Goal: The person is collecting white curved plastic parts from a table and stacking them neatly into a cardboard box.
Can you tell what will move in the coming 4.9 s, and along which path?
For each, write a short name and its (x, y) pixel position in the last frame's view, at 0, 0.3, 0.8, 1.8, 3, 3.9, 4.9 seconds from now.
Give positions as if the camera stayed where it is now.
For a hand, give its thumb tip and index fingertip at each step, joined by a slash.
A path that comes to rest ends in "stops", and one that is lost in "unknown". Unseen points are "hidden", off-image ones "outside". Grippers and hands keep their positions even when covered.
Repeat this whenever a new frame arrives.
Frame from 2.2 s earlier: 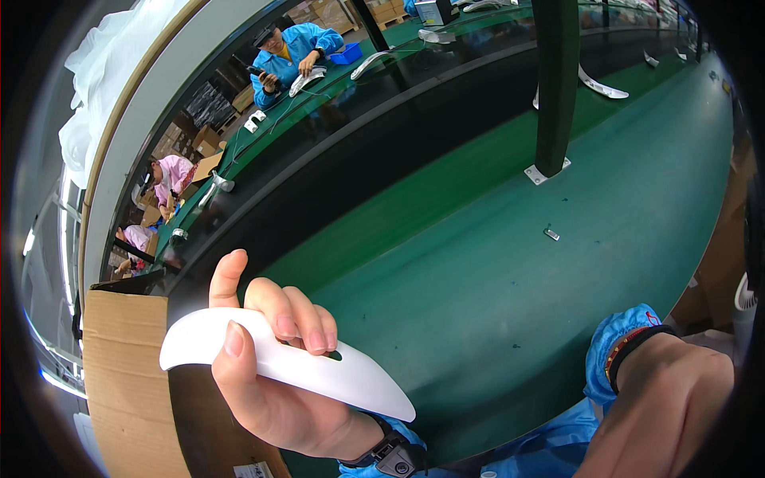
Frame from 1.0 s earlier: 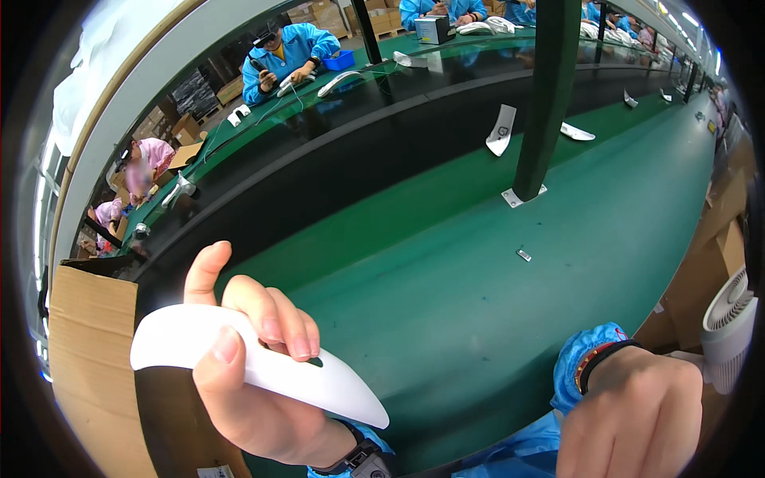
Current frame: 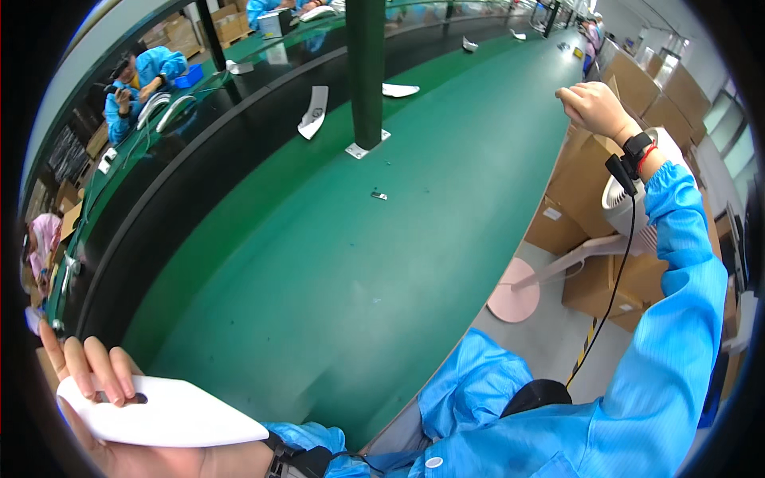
white curved plastic part: (161, 412) (157, 459) (147, 477) (120, 447) (128, 299) (148, 305) (134, 369)
white curved plastic part: (313, 114) (313, 114) (313, 114) (232, 189) (151, 258) (158, 260) (128, 339)
white curved plastic part: (400, 90) (400, 90) (400, 90) (400, 90) (400, 90) (400, 90) (216, 191)
right hand: (566, 105)/(565, 99) (526, 236)/(532, 230) (601, 289)/(592, 280) (271, 188)/(269, 187) (254, 301)/(212, 264) (231, 274)/(211, 250) (260, 171)/(259, 169)

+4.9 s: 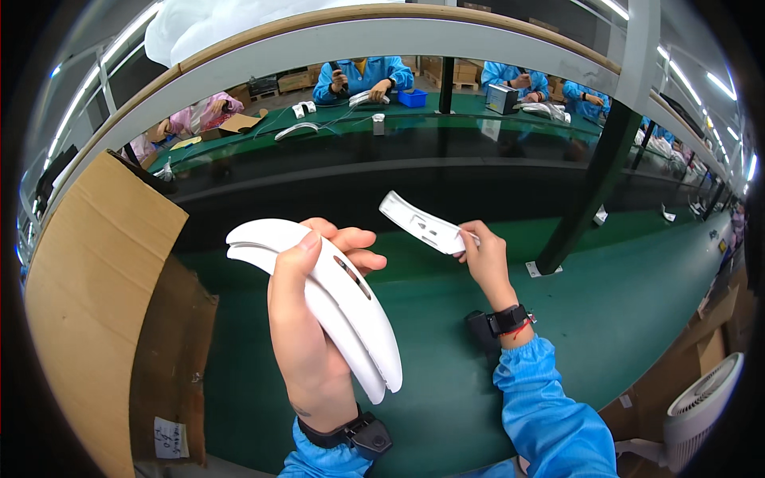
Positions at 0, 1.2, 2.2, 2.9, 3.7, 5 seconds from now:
white curved plastic part: (320, 308) (337, 304) (331, 297) (338, 309) (301, 320) (360, 276)
white curved plastic part: (337, 287) (347, 285) (345, 285) (351, 296) (307, 303) (372, 268)
white curved plastic part: (422, 225) (374, 232) (357, 266) (362, 272) (320, 274) (384, 257)
white curved plastic part: (600, 216) (600, 216) (600, 216) (600, 216) (530, 221) (458, 242)
left hand: (302, 235)/(332, 227) (308, 231)/(346, 243) (325, 226)/(321, 209) (330, 232)/(346, 212) (276, 236)/(295, 218) (432, 294)/(400, 240)
right hand: (461, 234)/(459, 231) (419, 319)/(425, 270) (398, 355)/(393, 297) (396, 353)/(391, 298) (506, 228)/(528, 223) (522, 243)/(508, 220)

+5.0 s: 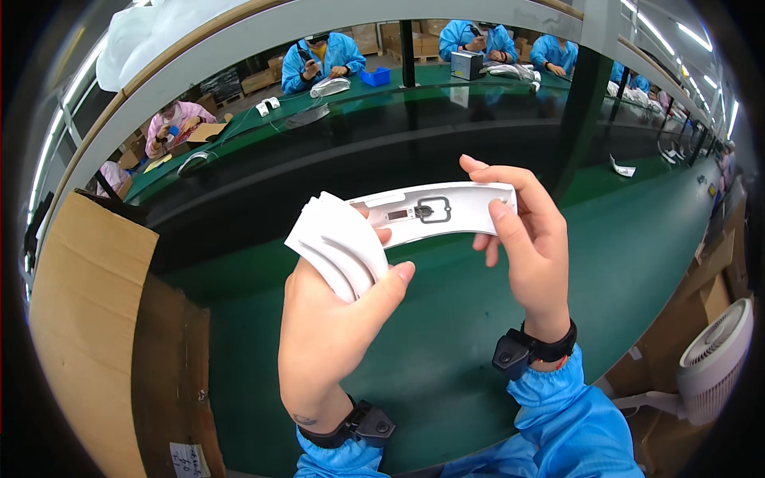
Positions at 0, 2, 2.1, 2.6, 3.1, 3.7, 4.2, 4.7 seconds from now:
white curved plastic part: (325, 263) (323, 269) (316, 274) (318, 276) (325, 274) (334, 275) (332, 277) (339, 274)
white curved plastic part: (337, 252) (339, 254) (331, 259) (334, 260) (339, 258) (349, 260) (346, 262) (353, 260)
white curved plastic part: (349, 239) (354, 238) (345, 242) (347, 243) (352, 243) (363, 245) (360, 247) (367, 245)
white curved plastic part: (430, 210) (364, 216) (354, 220) (358, 220) (365, 219) (378, 221) (373, 222) (381, 219)
left hand: (404, 271)/(363, 217) (407, 265)/(366, 194) (400, 268)/(358, 198) (406, 274)/(368, 203) (412, 269)/(368, 194) (428, 273)/(381, 197) (425, 273)/(380, 197) (422, 273)/(375, 199)

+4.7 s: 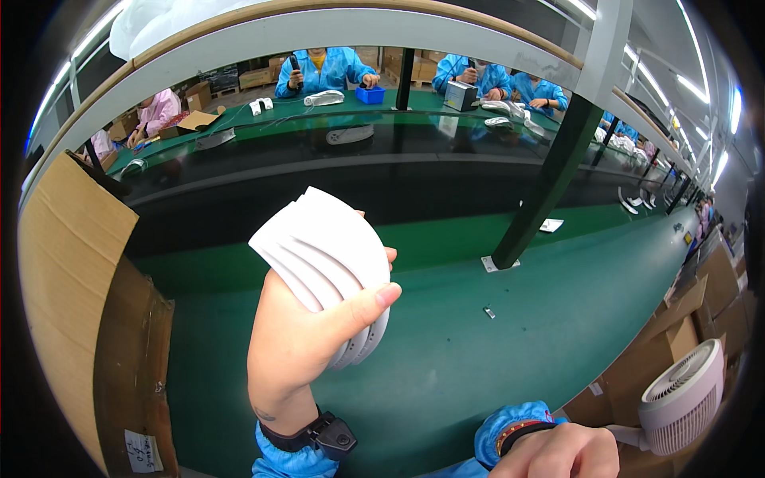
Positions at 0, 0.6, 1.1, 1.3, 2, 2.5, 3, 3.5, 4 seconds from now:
white curved plastic part: (305, 284) (291, 289) (302, 285) (294, 286) (287, 289) (293, 288) (293, 291) (283, 293) hidden
white curved plastic part: (319, 272) (304, 277) (316, 273) (307, 275) (301, 278) (307, 276) (306, 278) (297, 280) hidden
white curved plastic part: (333, 261) (318, 265) (329, 260) (321, 263) (314, 266) (321, 263) (319, 265) (310, 266) hidden
white curved plastic part: (349, 238) (331, 243) (343, 238) (335, 241) (328, 243) (334, 241) (332, 241) (323, 243) hidden
left hand: (381, 291)/(345, 219) (389, 290)/(351, 216) (380, 288)/(343, 217) (377, 290)/(341, 218) (369, 293)/(337, 220) (372, 292)/(341, 221) (370, 292)/(338, 221) (360, 291)/(328, 218) unknown
right hand: outside outside outside outside outside outside outside outside (463, 209)/(466, 204)

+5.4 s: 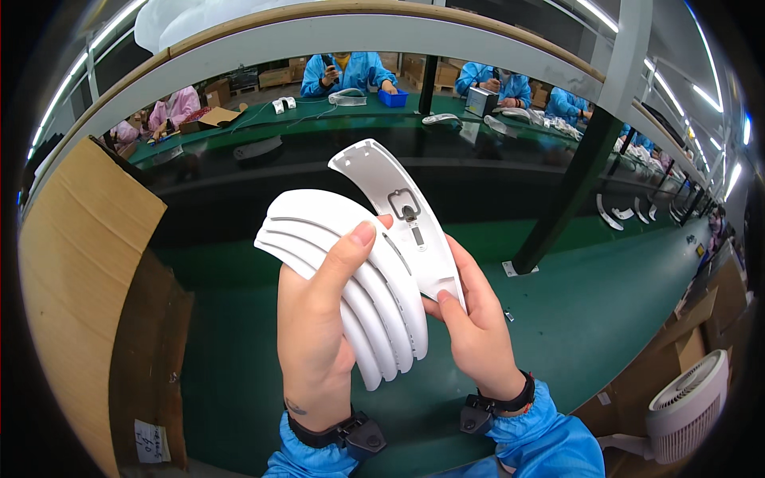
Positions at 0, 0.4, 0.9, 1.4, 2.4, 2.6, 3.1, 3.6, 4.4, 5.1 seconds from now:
white curved plastic part: (341, 305) (348, 310) (343, 302) (355, 283) (83, 177) hidden (56, 309) (75, 335) (76, 347) hidden
white curved plastic part: (355, 289) (360, 293) (357, 288) (370, 275) hidden hidden hidden hidden hidden hidden
white curved plastic part: (369, 274) (372, 276) (369, 271) (384, 265) hidden hidden hidden hidden hidden hidden
white curved plastic part: (377, 251) (382, 255) (380, 254) (398, 258) hidden hidden hidden hidden hidden hidden
white curved plastic part: (406, 215) (407, 218) (392, 237) (419, 251) hidden hidden hidden hidden hidden hidden
left hand: (359, 227)/(367, 216) (355, 224)/(364, 212) (351, 221)/(352, 203) (396, 248)/(395, 224) unknown
right hand: (442, 292)/(439, 234) (435, 299)/(441, 238) (415, 312)/(424, 249) (447, 297)/(396, 276) (78, 298)/(197, 199) (143, 292)/(171, 200) (343, 310)/(340, 278) (338, 326)/(335, 299) (329, 342)/(323, 316) unknown

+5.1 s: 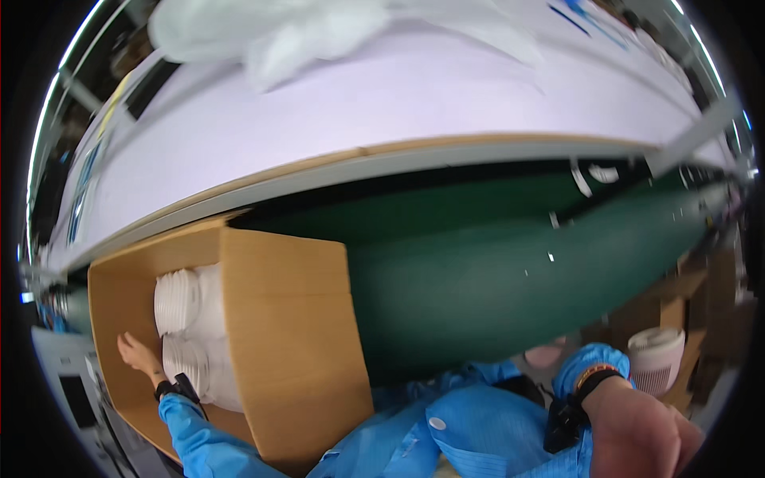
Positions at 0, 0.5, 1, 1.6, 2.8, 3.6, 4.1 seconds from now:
white curved plastic part: (580, 179) (580, 179) (580, 179) (580, 179) (578, 272) (618, 283) (605, 285)
white curved plastic part: (604, 174) (604, 174) (604, 174) (604, 174) (604, 174) (575, 178) (565, 230)
left hand: (128, 327)/(122, 329) (63, 244)/(57, 226) (533, 282)/(524, 257) (538, 192)/(526, 182) (592, 265)/(589, 274) (549, 191)/(547, 174) (526, 219)/(523, 224)

